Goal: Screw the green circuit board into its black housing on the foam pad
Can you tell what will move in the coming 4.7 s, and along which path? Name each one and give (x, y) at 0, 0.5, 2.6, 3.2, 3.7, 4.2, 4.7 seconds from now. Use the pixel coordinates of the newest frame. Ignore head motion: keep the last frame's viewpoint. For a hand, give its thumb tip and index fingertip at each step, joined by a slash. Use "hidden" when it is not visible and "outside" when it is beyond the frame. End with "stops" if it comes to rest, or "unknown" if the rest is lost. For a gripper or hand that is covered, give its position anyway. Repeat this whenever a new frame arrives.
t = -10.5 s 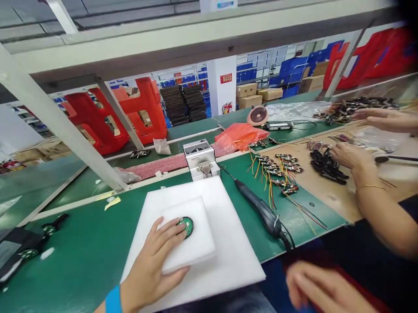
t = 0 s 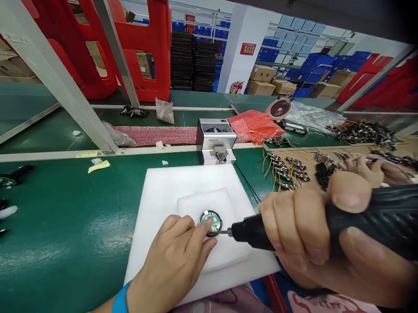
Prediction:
black electric screwdriver: (333, 222) (332, 228) hidden (259, 163) (269, 142) (252, 137) (279, 139)
left hand: (211, 236)/(215, 225) (209, 234)/(213, 225) (224, 265)/(217, 233) (223, 264)/(221, 230) (223, 269)/(219, 234) (223, 270)/(216, 234) (223, 266)/(217, 231)

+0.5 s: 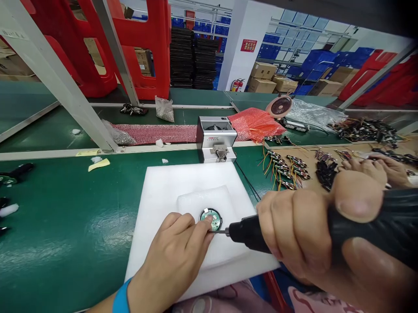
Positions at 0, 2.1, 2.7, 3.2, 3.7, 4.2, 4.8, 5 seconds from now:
black electric screwdriver: (333, 224) hidden (259, 159) (269, 138) (252, 133) (280, 135) (293, 140) (293, 140)
left hand: (208, 231)/(213, 223) (224, 262)/(217, 230) (222, 261)/(221, 227) (223, 266)/(219, 232) (223, 266)/(215, 232) (222, 263)/(217, 229) stops

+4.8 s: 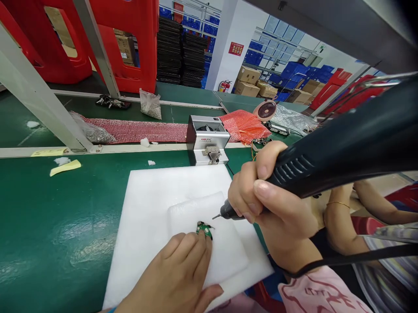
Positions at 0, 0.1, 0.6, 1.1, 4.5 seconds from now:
black electric screwdriver: hidden hidden hidden (350, 173) (265, 202)
green circuit board in round black housing: (204, 231) (205, 231) (204, 230) (204, 230) (203, 240)
left hand: (222, 280)/(212, 239) (222, 281)/(212, 240) (220, 281)/(212, 239) (219, 281)/(212, 242) (133, 257)/(144, 237)
right hand: (252, 182)/(267, 177) (254, 182)/(270, 177) (261, 181)/(275, 175) (301, 177)/(314, 176) (209, 241)/(200, 243)

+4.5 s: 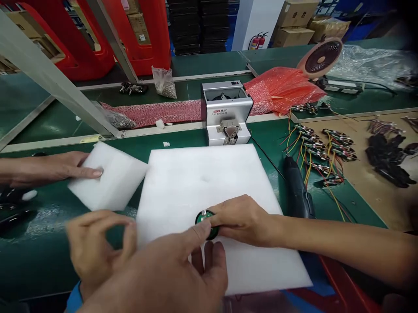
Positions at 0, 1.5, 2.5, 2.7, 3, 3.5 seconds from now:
black electric screwdriver: (297, 190) (297, 190) (273, 188) (267, 188) (243, 186) (230, 187)
green circuit board in round black housing: (207, 224) (217, 223) (222, 221) (223, 222) (227, 223) (227, 222)
left hand: (143, 229)/(154, 213) (193, 246)/(225, 230) (211, 269)/(223, 229) (211, 272)/(223, 231) (214, 275)/(223, 232) (209, 269)/(222, 230)
right hand: (213, 226)/(204, 226) (232, 228)/(220, 220) unknown

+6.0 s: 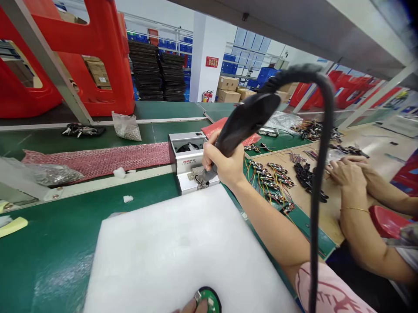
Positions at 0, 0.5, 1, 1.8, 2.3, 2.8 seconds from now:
black electric screwdriver: (240, 126) (343, 185) (309, 271) hidden hidden hidden
green circuit board in round black housing: hidden (207, 299) (203, 285) (204, 249) (206, 247) (208, 243)
large white foam pad: (186, 261) (186, 261) (186, 261) outside (227, 286) outside
right hand: (204, 144)/(212, 150) (287, 182)/(302, 181) (283, 238)/(279, 243) outside outside outside

